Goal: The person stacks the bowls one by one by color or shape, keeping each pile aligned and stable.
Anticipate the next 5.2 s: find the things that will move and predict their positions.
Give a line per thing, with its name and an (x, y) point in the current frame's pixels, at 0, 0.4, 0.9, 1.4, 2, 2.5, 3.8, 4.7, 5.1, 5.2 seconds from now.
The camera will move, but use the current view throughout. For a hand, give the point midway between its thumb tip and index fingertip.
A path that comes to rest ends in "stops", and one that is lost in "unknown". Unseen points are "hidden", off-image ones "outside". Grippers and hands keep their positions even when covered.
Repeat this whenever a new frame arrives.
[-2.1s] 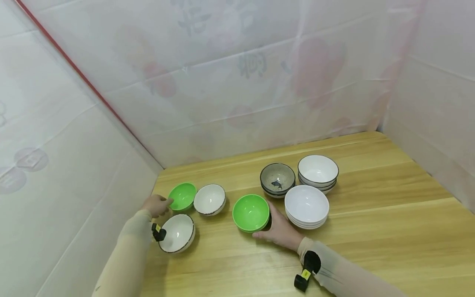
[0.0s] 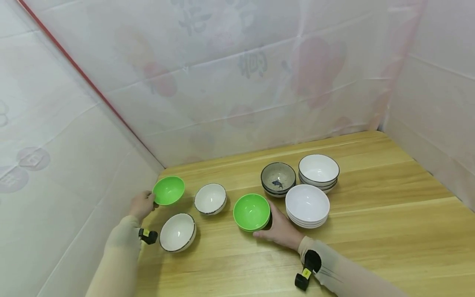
green plastic bowl: (169, 191) (170, 189) (189, 189) (215, 194) (246, 202) (252, 203) (250, 210) stops
left hand: (154, 197) (156, 194) (176, 191) (202, 193) (232, 196) (240, 198) (236, 202) stops

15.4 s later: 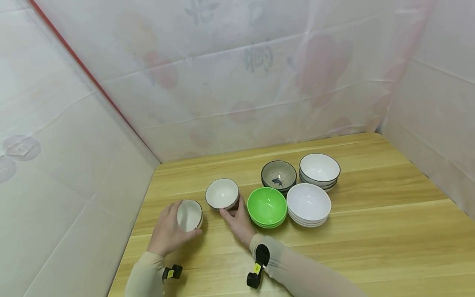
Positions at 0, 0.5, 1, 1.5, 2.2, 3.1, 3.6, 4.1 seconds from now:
dark-rimmed cream bowl: (223, 195) (223, 195) (226, 195) (233, 197) (231, 204) (231, 205) (223, 207) hidden
dark-rimmed cream bowl: (187, 217) (190, 205) (203, 191) (217, 186) (223, 188) (224, 190) (221, 190) hidden
left hand: (192, 218) (197, 205) (209, 192) (223, 187) (229, 189) (231, 192) (206, 187) unknown
right hand: (233, 201) (234, 202) (234, 201) (235, 200) (235, 201) (234, 200) (224, 218) unknown

